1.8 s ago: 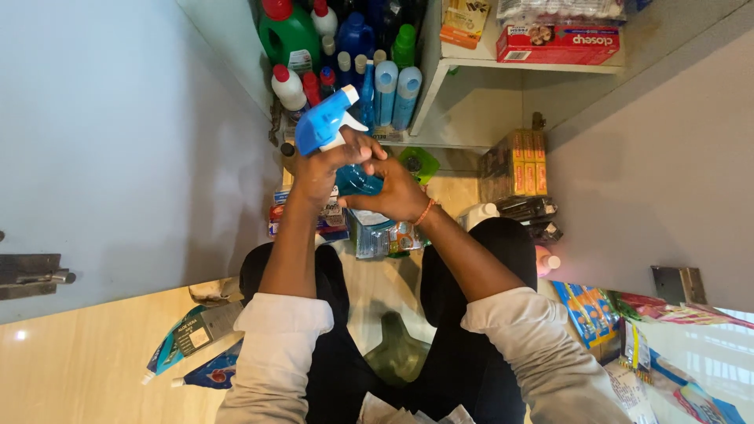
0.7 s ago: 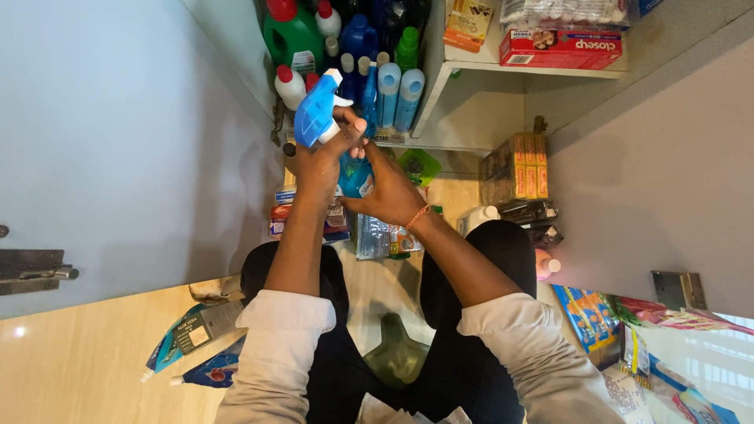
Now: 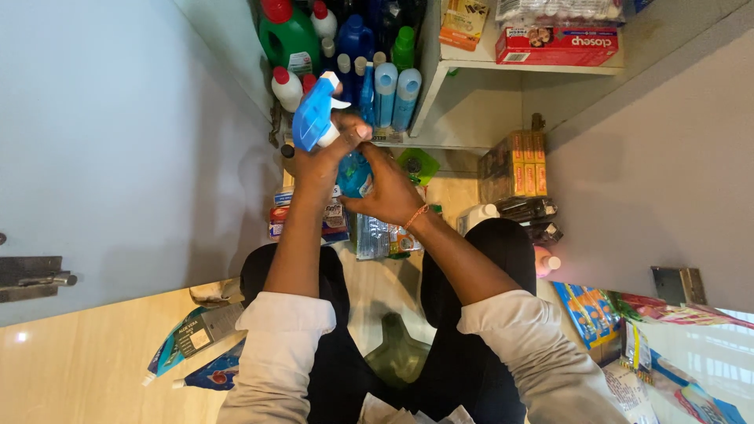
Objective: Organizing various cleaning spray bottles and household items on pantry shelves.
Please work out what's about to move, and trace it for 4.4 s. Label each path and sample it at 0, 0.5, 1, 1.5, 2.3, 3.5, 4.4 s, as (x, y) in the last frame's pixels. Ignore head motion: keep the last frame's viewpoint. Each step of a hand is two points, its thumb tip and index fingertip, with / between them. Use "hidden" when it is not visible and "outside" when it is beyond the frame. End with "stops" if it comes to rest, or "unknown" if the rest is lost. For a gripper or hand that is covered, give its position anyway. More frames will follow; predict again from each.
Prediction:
blue glass cleaner spray bottle: (343, 159) (346, 158) (359, 145) (357, 151) (358, 151) (367, 156) (347, 160)
left hand: (361, 128)/(341, 95) (363, 124)/(344, 104) (343, 117)/(320, 91) (324, 108)/(290, 71) (319, 109)/(286, 66) (314, 118)/(357, 100) (365, 125)/(351, 111)
right hand: (343, 202)/(355, 142) (344, 199)/(359, 138) (362, 175)/(354, 157) (361, 179)/(347, 164) (362, 179)/(349, 166) (376, 181)/(347, 161) (345, 193)/(353, 150)

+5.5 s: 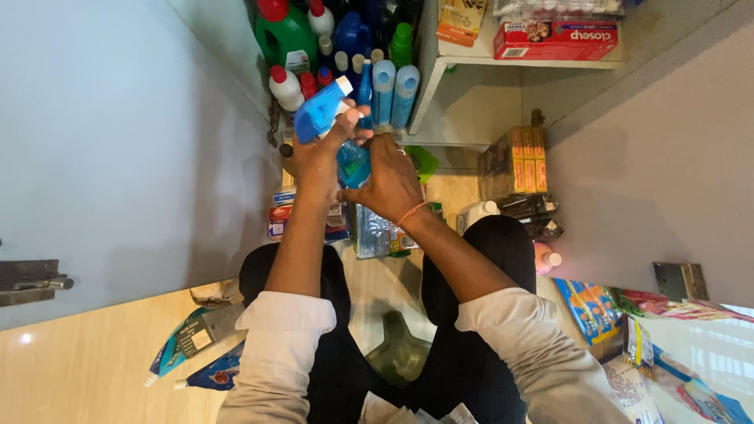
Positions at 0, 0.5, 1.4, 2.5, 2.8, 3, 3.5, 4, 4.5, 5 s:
blue glass cleaner spray bottle: (344, 154) (354, 143) (370, 108) (377, 108) (376, 107) (376, 107) (371, 117) (369, 116) (378, 108) (383, 104)
left hand: (351, 113)/(350, 103) (341, 128)/(333, 76) (370, 148)/(357, 98) (357, 163)/(361, 94) (362, 157)/(360, 96) (363, 156)/(360, 96) (355, 127)/(361, 108) (355, 134)/(354, 106) (352, 143)/(356, 90) (352, 144)/(362, 93)
right hand: (341, 199)/(362, 143) (353, 180)/(362, 135) (381, 129)/(370, 111) (392, 121)/(377, 107) (393, 121)/(377, 110) (393, 121)/(377, 112) (393, 121)/(382, 92) (388, 124)/(380, 91) (377, 146)/(383, 99) (383, 139)/(384, 101)

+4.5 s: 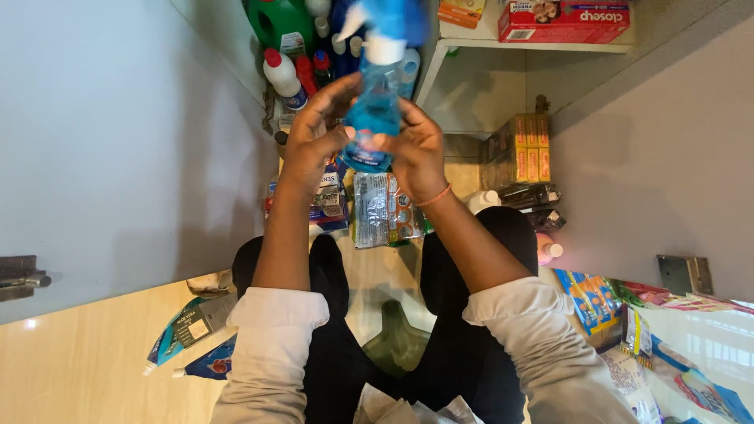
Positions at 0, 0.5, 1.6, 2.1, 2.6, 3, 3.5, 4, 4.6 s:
blue glass cleaner spray bottle: (377, 98) (382, 94) (370, 103) (371, 103) (377, 101) (377, 99) (364, 109) (343, 143) (344, 107)
left hand: (350, 134)/(354, 78) (349, 136)/(360, 82) (350, 132)/(350, 85) (347, 129)/(352, 84) (355, 131)/(349, 83) (355, 132)/(333, 65) (349, 123)/(337, 83) (345, 142)/(337, 120) (332, 98)/(334, 85)
right hand: (376, 138)/(383, 89) (382, 130)/(383, 90) (372, 142)/(381, 97) (377, 140)/(379, 97) (380, 136)/(378, 96) (381, 137)/(381, 97) (372, 146)/(374, 105) (357, 165)/(353, 138) (332, 94)/(345, 71)

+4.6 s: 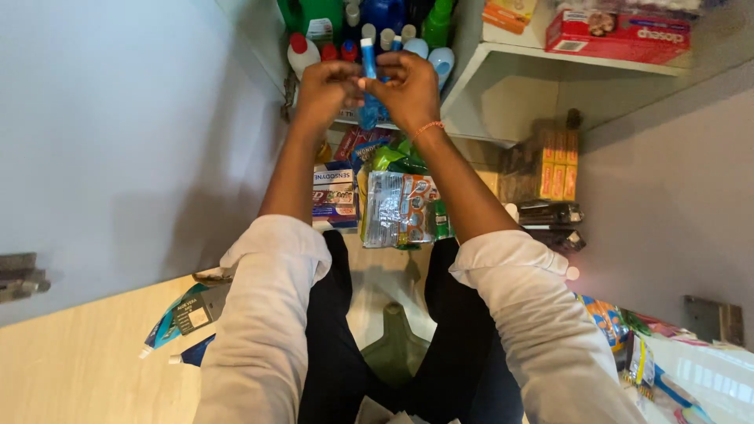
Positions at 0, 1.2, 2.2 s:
left hand: (359, 84)/(362, 71) (377, 103)/(373, 69) (377, 109)/(382, 87)
right hand: (360, 80)/(376, 57) (380, 91)/(371, 76) (389, 108)/(383, 80)

